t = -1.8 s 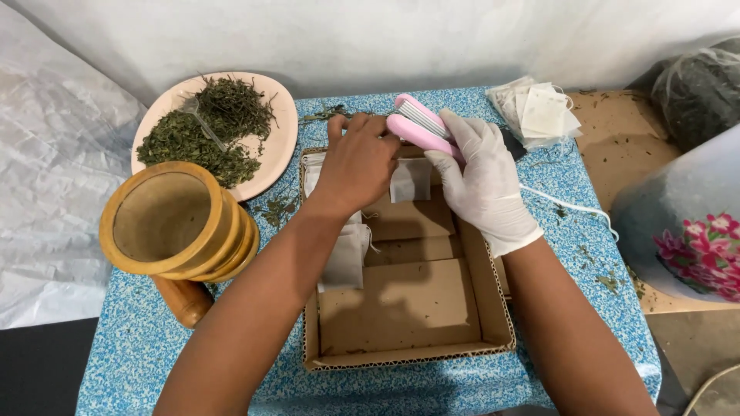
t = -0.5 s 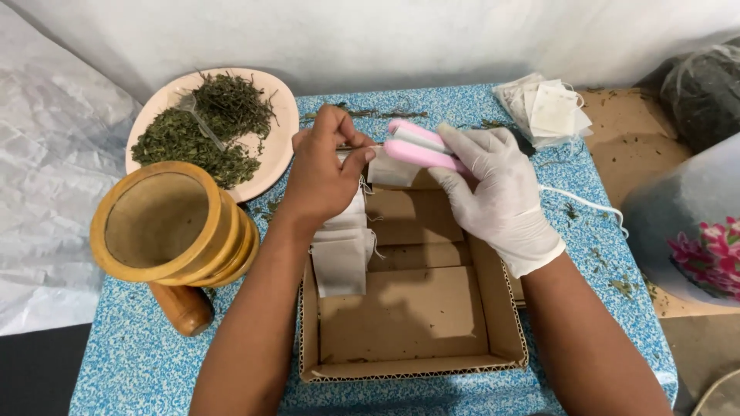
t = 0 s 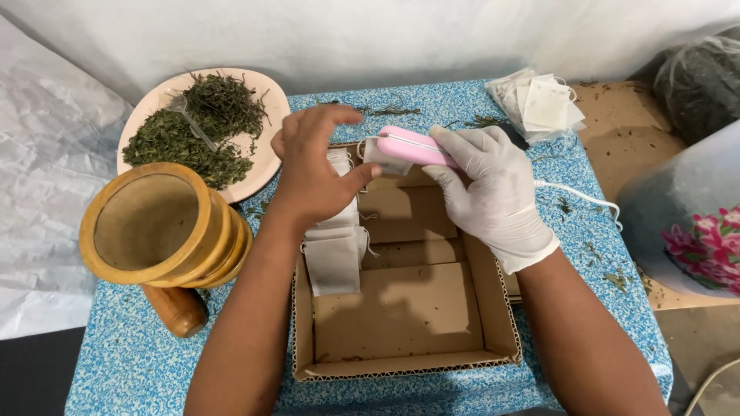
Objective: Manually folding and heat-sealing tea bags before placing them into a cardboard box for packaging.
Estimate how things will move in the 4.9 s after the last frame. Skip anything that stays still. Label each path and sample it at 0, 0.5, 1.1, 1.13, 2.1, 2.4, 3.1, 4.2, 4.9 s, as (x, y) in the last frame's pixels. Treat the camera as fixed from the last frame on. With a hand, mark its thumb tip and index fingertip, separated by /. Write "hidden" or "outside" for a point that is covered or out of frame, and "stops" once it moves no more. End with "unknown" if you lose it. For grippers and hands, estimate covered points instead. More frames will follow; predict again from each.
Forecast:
white tea bag with string: (387, 162) (392, 182) (396, 182) (396, 182) (401, 179) (396, 178) (396, 176) (402, 177) (397, 186)
left hand: (382, 172)/(359, 124) (381, 175)/(373, 174) (381, 176)/(376, 174) (383, 176)/(377, 174) (389, 174)/(377, 177) (381, 168)/(368, 169) (383, 170)/(369, 171) (399, 172)/(385, 134) (399, 173)/(387, 147)
right hand: (425, 167)/(432, 130) (422, 171)/(425, 134) (419, 175)/(422, 136) (420, 176)/(423, 136) (420, 175)/(421, 138) (419, 174)/(420, 138) (417, 172)/(420, 133) (418, 176)/(420, 139) (412, 181)/(419, 144)

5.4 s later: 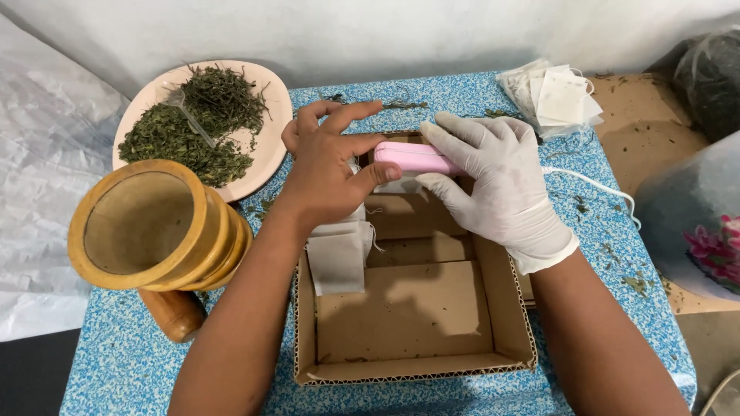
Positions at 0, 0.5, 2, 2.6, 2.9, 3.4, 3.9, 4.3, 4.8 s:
left hand: (406, 170)/(393, 151) (404, 169)/(394, 155) (403, 175)/(392, 163) stops
right hand: (417, 180)/(421, 128) (420, 175)/(422, 134) (421, 174)/(431, 149) (422, 173)/(440, 149) stops

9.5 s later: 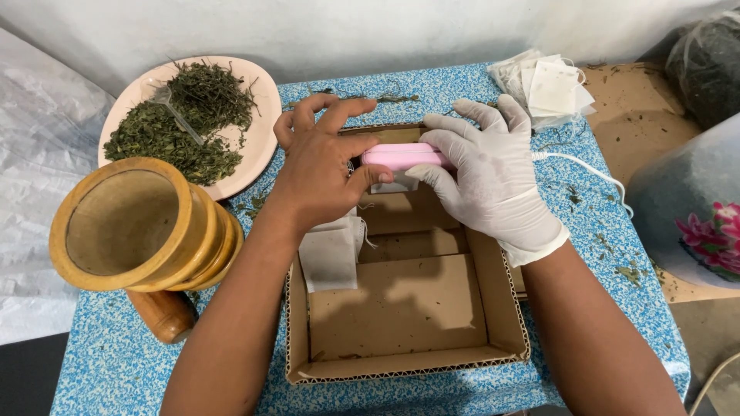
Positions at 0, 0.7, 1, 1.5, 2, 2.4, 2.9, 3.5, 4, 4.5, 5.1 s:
pink heat-sealing flat iron: (413, 156) (413, 156) (415, 157) (416, 157) (416, 157) (416, 157) (416, 157) (415, 156) (419, 149) (450, 128) (702, 195)
white tea bag with string: (399, 184) (399, 184) (399, 184) (399, 184) (399, 184) (399, 184) (399, 185) (398, 183) (408, 166) stops
left hand: (395, 170)/(387, 158) (396, 171)/(387, 157) (395, 171)/(388, 156) (395, 170)/(388, 156) (396, 170)/(387, 157) (396, 170)/(387, 158) (395, 170)/(386, 158) (394, 169)/(385, 159) (393, 172)/(381, 131) (393, 156)/(388, 95) (511, 198)/(539, 142)
right hand: (413, 166)/(426, 144) (414, 165)/(425, 141) (415, 164)/(424, 144) (413, 165)/(424, 144) (412, 167)/(424, 144) (414, 166)/(424, 144) (411, 167)/(424, 143) (411, 169)/(422, 140) (409, 173)/(424, 127) (423, 167)/(444, 106) (539, 227)/(580, 175)

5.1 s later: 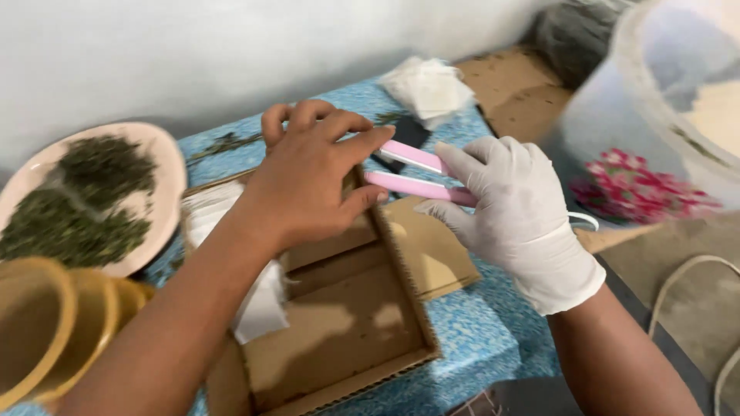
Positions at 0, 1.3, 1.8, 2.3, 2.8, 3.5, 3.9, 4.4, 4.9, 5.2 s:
pink heat-sealing flat iron: (437, 178) (391, 251) stops
brown kraft paper pouch: (428, 245) (420, 225) (431, 167) (338, 145) (249, 147) (226, 172) (224, 202) (225, 187) (235, 184) (236, 185)
left hand: (383, 193)/(391, 134) (410, 197)/(418, 149) (416, 118)/(415, 107) (293, 123)/(274, 99) (243, 152)/(183, 105) (235, 184)/(175, 124) (274, 204)/(202, 123) (288, 212)/(220, 128) (292, 212)/(277, 150) (291, 213)/(280, 153)
right hand: (422, 209)/(437, 153) (444, 241)/(451, 206) (442, 215)/(471, 154) (401, 130)/(397, 93) (295, 149)/(294, 99) (283, 171)/(292, 164) (279, 215)/(271, 216) (280, 189)/(266, 132) (283, 185)/(269, 147) (282, 187)/(265, 147)

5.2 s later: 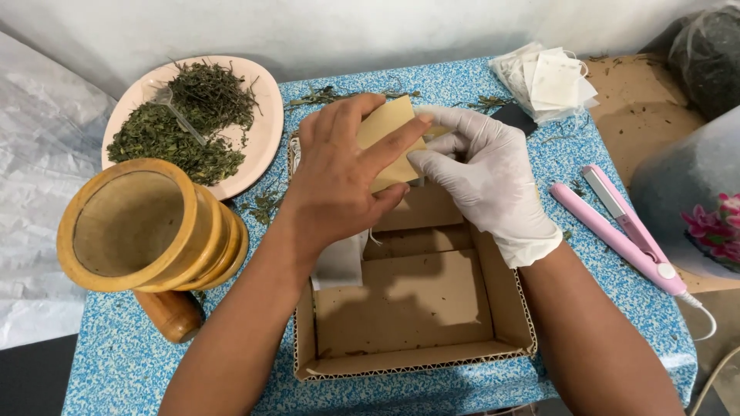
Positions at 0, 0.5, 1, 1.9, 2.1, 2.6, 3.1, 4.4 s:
brown kraft paper pouch: (388, 139) (391, 141) (389, 145) (394, 158) (396, 160) (397, 162) (397, 147) (399, 147)
left hand: (408, 183)/(424, 122) (398, 183)/(425, 130) (393, 192)/(411, 142) (381, 186)/(397, 136) (380, 189)/(403, 139) (388, 194)/(407, 138) (391, 189)/(392, 104) (397, 192)/(390, 91)
right hand: (413, 155)/(410, 112) (413, 153)/(410, 117) (410, 155)/(411, 122) (412, 160)/(419, 100) (415, 157)/(426, 95) (412, 163)/(420, 94) (420, 154)/(436, 87) (424, 150)/(437, 84)

